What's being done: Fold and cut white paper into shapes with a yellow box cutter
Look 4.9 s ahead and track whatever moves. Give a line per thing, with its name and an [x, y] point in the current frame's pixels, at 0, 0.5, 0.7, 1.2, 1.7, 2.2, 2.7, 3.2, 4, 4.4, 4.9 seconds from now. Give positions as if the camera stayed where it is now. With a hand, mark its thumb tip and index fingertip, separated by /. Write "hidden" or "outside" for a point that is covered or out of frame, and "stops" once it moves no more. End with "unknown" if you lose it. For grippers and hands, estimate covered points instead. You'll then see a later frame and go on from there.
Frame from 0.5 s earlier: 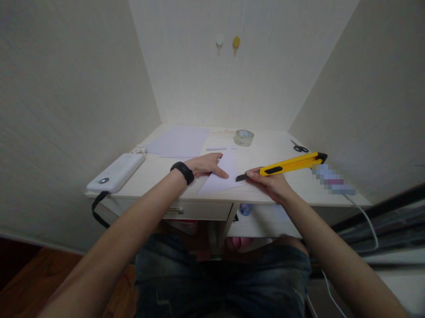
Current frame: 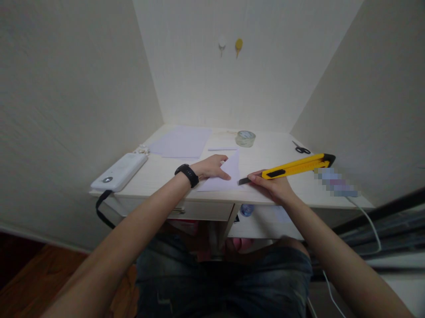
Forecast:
yellow box cutter: [290, 168] [291, 170] [291, 171] [293, 174] [293, 175] [293, 175] [293, 175] [294, 178] [293, 179] [294, 178] [292, 174]
left hand: [232, 181]/[233, 168] [232, 180]/[233, 167] [231, 179]/[237, 156] [232, 180]/[232, 176] [231, 180]/[232, 177] [230, 180]/[232, 176] [230, 180]/[232, 176] [230, 183]/[234, 172] [230, 184]/[232, 175] stops

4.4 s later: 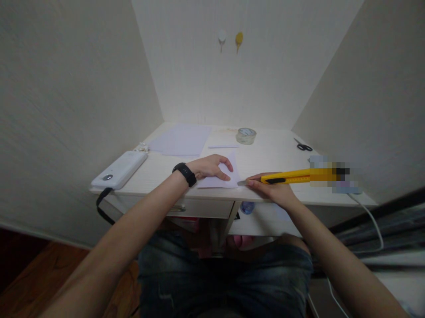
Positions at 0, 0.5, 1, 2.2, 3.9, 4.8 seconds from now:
yellow box cutter: [295, 176] [293, 172] [302, 170] [300, 170] hidden [296, 182]
folded white paper: [224, 175] [223, 177] [223, 178] [226, 177] [226, 168] [224, 164]
left hand: [230, 181]/[231, 172] [231, 182]/[231, 175] [230, 176]/[231, 172] [233, 182]/[234, 179] [228, 174]/[225, 158] [226, 174]/[227, 167]

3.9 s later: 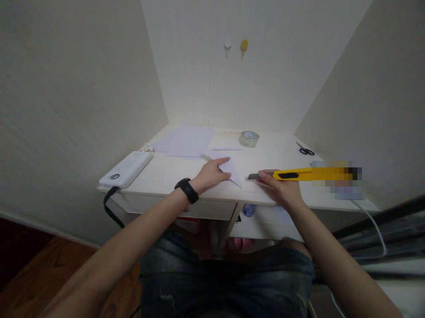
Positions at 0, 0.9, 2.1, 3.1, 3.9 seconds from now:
yellow box cutter: hidden [298, 185] [296, 197] stops
left hand: [231, 176]/[228, 160] [229, 176]/[230, 169] [235, 175]/[236, 174] stops

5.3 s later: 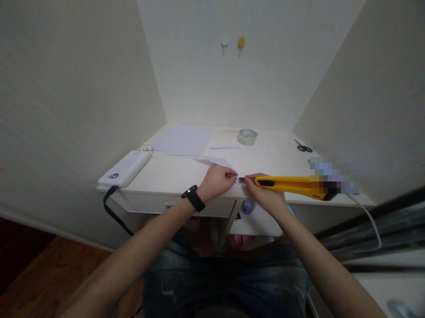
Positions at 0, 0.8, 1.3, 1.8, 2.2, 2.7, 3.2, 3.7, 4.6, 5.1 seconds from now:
yellow box cutter: hidden [291, 191] [316, 154] [305, 132] [290, 119] [254, 112] [252, 149] [267, 151] [262, 153] [262, 153]
folded white paper: [222, 164] [226, 164] [236, 170] [235, 173] [228, 171] [228, 171] [228, 171] [240, 172] [238, 166] [238, 167]
left hand: [235, 177]/[237, 177] [234, 176]/[238, 175] [230, 173]/[238, 170] [222, 173]/[229, 174] [225, 160]/[225, 152] [252, 123]/[250, 128] [246, 145]/[243, 148] [246, 184]/[242, 164] [240, 178]/[234, 174] [240, 178]/[234, 174]

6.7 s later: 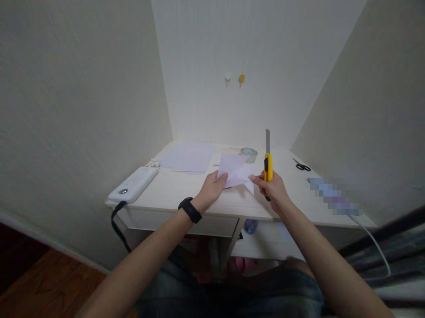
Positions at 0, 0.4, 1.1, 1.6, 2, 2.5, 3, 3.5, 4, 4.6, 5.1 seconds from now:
yellow box cutter: [265, 169] [267, 168] [250, 192] [251, 193] [251, 193] [252, 192] [255, 197] [263, 213] [263, 187] [283, 176] hidden
folded white paper: [236, 172] [231, 178] [226, 179] [227, 179] [226, 179] [227, 181] [227, 180] [227, 179] [227, 179] [228, 169] [230, 166]
left hand: [229, 173]/[232, 174] [223, 174]/[224, 173] [217, 179]/[217, 174] [218, 179]/[218, 175] [219, 179]/[220, 177] [219, 180]/[222, 179] [220, 180]/[223, 181] [221, 181]/[224, 184] [217, 178]/[219, 176] [225, 164]/[226, 164] [226, 165]/[228, 164]

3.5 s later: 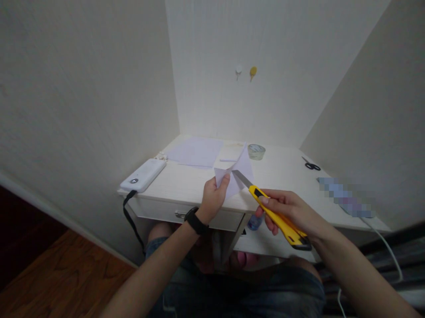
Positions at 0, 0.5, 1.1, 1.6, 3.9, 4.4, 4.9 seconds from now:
yellow box cutter: [271, 209] [271, 184] [291, 173] hidden [284, 172] stops
folded white paper: [236, 174] [235, 174] [237, 164] [237, 162] [240, 164] stops
small white scrap: hidden hidden hidden hidden hidden [162, 153] [220, 149]
left hand: [229, 175]/[232, 179] [226, 172]/[227, 170] [233, 158]/[234, 159] [234, 160]/[236, 159] [233, 168]/[234, 165] [233, 167]/[234, 166] unknown
right hand: [258, 200]/[249, 202] [278, 192]/[270, 180] [284, 160]/[284, 167] unknown

